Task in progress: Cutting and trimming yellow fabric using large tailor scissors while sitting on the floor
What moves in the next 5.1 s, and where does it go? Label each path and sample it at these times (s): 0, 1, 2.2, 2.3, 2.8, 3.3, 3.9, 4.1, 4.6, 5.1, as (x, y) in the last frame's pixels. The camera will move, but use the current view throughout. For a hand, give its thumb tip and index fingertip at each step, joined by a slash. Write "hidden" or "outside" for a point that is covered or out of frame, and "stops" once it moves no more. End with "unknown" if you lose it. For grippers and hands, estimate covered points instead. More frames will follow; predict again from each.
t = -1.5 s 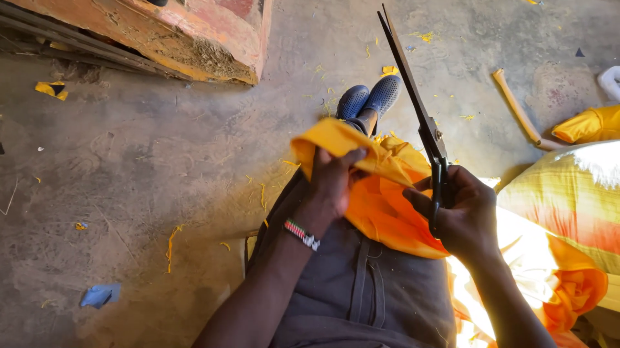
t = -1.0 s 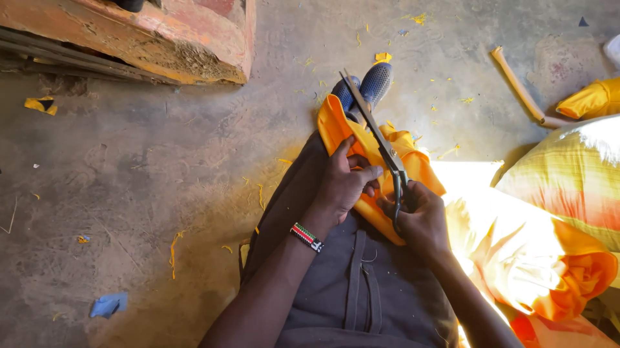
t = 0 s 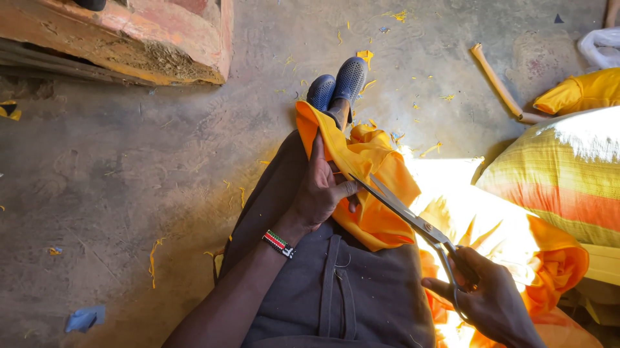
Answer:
large tailor scissors: (417, 223) (415, 217) (376, 121) (395, 104) (327, 131) (321, 133) (365, 137) (355, 159) (355, 169) (423, 183)
yellow fabric garment: (373, 184) (375, 185) (350, 181) (351, 184) (350, 168) (345, 169) (346, 184) (362, 176) (370, 174) (372, 182)
left hand: (358, 188)/(333, 122) (356, 180)/(357, 150) (327, 165)/(344, 128) (340, 158)/(358, 135) (291, 177)/(287, 157) (298, 169)/(300, 171) (352, 162)/(349, 192) (356, 181)/(355, 188) (366, 188)/(365, 190) (365, 194)/(364, 169)
right hand: (427, 286)/(453, 283) (415, 278)/(447, 274) (357, 179)/(371, 177) (369, 171)/(385, 168) (315, 179)/(328, 180) (310, 191)/(323, 184) (346, 215)/(371, 192) (354, 230)/(375, 212) (342, 237)/(360, 216) (419, 246)/(433, 235)

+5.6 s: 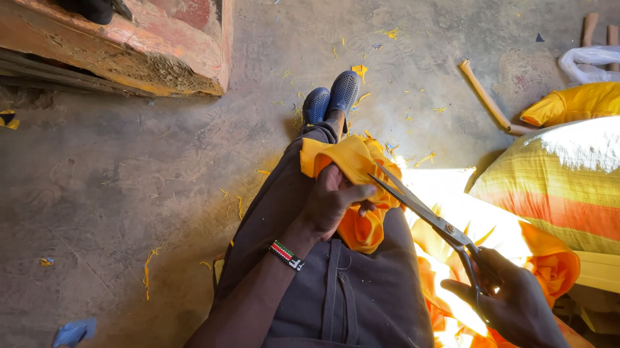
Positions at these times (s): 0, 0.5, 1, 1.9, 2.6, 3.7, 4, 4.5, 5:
large tailor scissors: (441, 225) (412, 211) (394, 203) (391, 206) (400, 211) (396, 211) (391, 205) (393, 209) (397, 207)
yellow fabric garment: (360, 179) (365, 181) (366, 177) (365, 180) (366, 179) (368, 181) (366, 179) (369, 180) (373, 182)
left hand: (371, 191)/(373, 175) (364, 193)/(362, 177) (358, 195)/(359, 182) (354, 204)/(334, 197) (356, 194)/(351, 171) (359, 203)/(354, 172) (357, 204)/(353, 180) (356, 197)/(345, 157) (353, 193)/(352, 165)
right hand: (449, 293)/(466, 279) (418, 270)/(455, 262) (398, 269)/(439, 247) (391, 268)/(429, 250) (406, 268)/(442, 262) (397, 278)/(435, 257) (393, 275)/(428, 253) (395, 273)/(434, 254) (403, 264)/(442, 261)

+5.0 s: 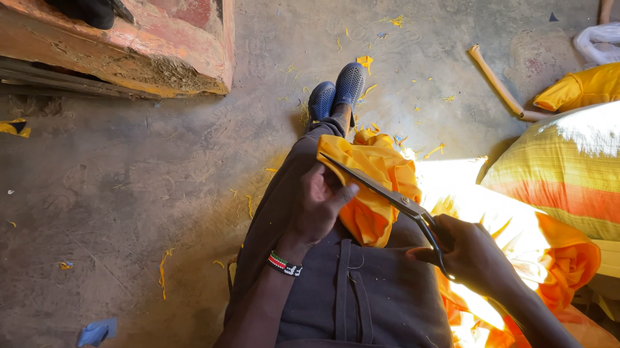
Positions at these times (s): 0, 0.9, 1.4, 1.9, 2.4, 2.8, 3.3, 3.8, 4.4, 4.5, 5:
large tailor scissors: (400, 201) (399, 206) (397, 201) (390, 202) (395, 203) (392, 199) (396, 204) (406, 212) (391, 200) (391, 200) (397, 204)
yellow fabric garment: (375, 178) (370, 172) (371, 169) (369, 165) (364, 165) (368, 166) (367, 166) (363, 164) (367, 168) stops
left hand: (354, 190)/(353, 161) (355, 195)/(343, 151) (353, 190)/(353, 164) (364, 206)/(357, 161) (357, 199)/(345, 163) (359, 194)/(350, 162) (356, 199)/(344, 162) (355, 194)/(341, 157) (360, 203)/(346, 154) (358, 203)/(348, 167) (352, 194)/(346, 177)
right hand: (408, 259)/(448, 254) (403, 271)/(437, 253) (408, 260)/(439, 254) (392, 270)/(426, 246) (398, 272)/(434, 244) (403, 258)/(432, 252) (401, 267)/(435, 253) (414, 272)/(447, 262) (397, 268)/(431, 241) (396, 269)/(436, 250) (402, 272)/(441, 256)

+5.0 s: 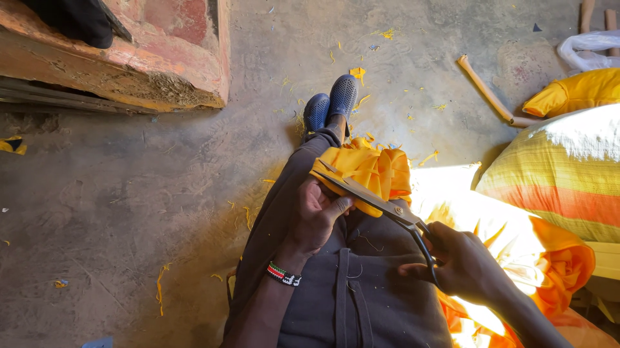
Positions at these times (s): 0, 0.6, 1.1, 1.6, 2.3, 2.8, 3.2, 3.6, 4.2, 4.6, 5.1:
large tailor scissors: (393, 210) (391, 217) (390, 214) (402, 137) (449, 161) (485, 179) (417, 205) (413, 200) (388, 200) (374, 209) (416, 253)
yellow fabric garment: (366, 174) (367, 177) (368, 175) (385, 169) (501, 160) (372, 197) (347, 193) (322, 192) (315, 198) (312, 198) (318, 198)
left hand: (349, 201)/(342, 184) (355, 212)/(348, 180) (355, 212)/(353, 179) (388, 217)/(394, 190) (403, 125)/(394, 135) (274, 141)/(280, 137) (274, 189)/(266, 176) (186, 163)/(187, 151) (374, 267)/(381, 263) (372, 257)/(364, 229) (361, 250)/(354, 224)
right hand: (401, 277)/(438, 261) (399, 281)/(416, 266) (398, 267)/(425, 264) (386, 194)/(399, 191) outside (453, 239)/(461, 230) (415, 261)/(419, 242) (403, 259)/(415, 244) (385, 261)/(391, 246) (373, 264)/(379, 256) (437, 322)/(464, 307)

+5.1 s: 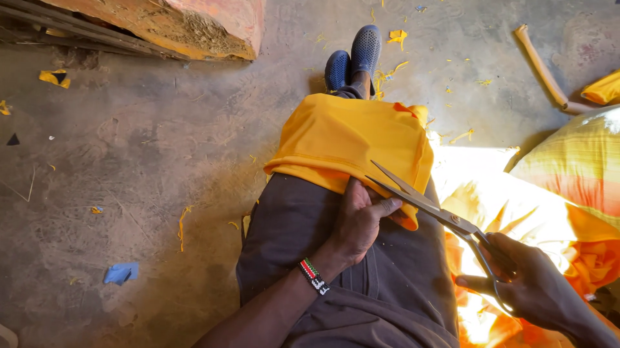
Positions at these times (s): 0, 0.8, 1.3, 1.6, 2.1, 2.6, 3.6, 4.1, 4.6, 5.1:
large tailor scissors: (449, 219) (440, 216) (426, 199) (424, 189) (423, 182) (426, 188) (414, 180) (423, 184) (416, 182) (412, 177)
yellow fabric garment: (356, 150) (357, 147) (372, 144) stops
left hand: (396, 205)/(391, 179) (393, 207)/(389, 179) (391, 188)/(382, 159) (392, 180)/(392, 166) (387, 168)/(381, 163) (378, 169)/(376, 139) (378, 171)/(368, 131) (364, 156)/(369, 132) (373, 168)/(366, 130) (372, 166)/(363, 128)
right hand: (462, 287)/(494, 276) (450, 274)/(477, 267) (430, 268)/(463, 252) (426, 259)/(454, 235) (423, 249)/(451, 229) (427, 255)/(459, 236) (416, 244)/(445, 230) (428, 240)/(458, 237) (423, 243)/(441, 234) (414, 243)/(442, 229)

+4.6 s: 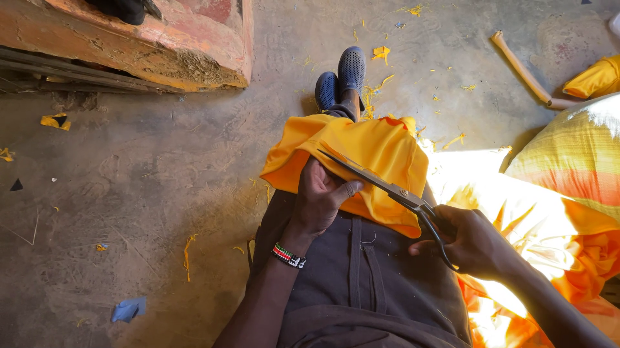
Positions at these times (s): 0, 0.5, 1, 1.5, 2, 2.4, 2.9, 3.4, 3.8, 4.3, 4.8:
large tailor scissors: (401, 195) (396, 191) (400, 193) (393, 191) (402, 198) (396, 191) (403, 197) (399, 194) (390, 190) (396, 187) (429, 144)
yellow fabric garment: (354, 161) (351, 161) (356, 162) (358, 161) (361, 164) (360, 162) (363, 163) (364, 163) (365, 163) (368, 165) (393, 179)
left hand: (356, 187)/(347, 151) (355, 185)/(344, 150) (345, 175)/(342, 157) (358, 188)/(345, 154) (349, 184)/(341, 157) (353, 186)/(343, 159) (351, 185)/(344, 163) (359, 189)/(348, 162) (366, 192)/(348, 165) (363, 194)/(351, 162) (414, 266)/(439, 215)
right hand: (414, 254)/(431, 244) (405, 256)/(430, 239) (413, 253)/(426, 236) (417, 244)/(431, 239) (414, 266)/(436, 242) (412, 255)/(441, 237) (415, 265)/(440, 241) (415, 254)/(419, 236) (401, 253)/(423, 229) (401, 242)/(424, 238) (433, 164)/(412, 184)

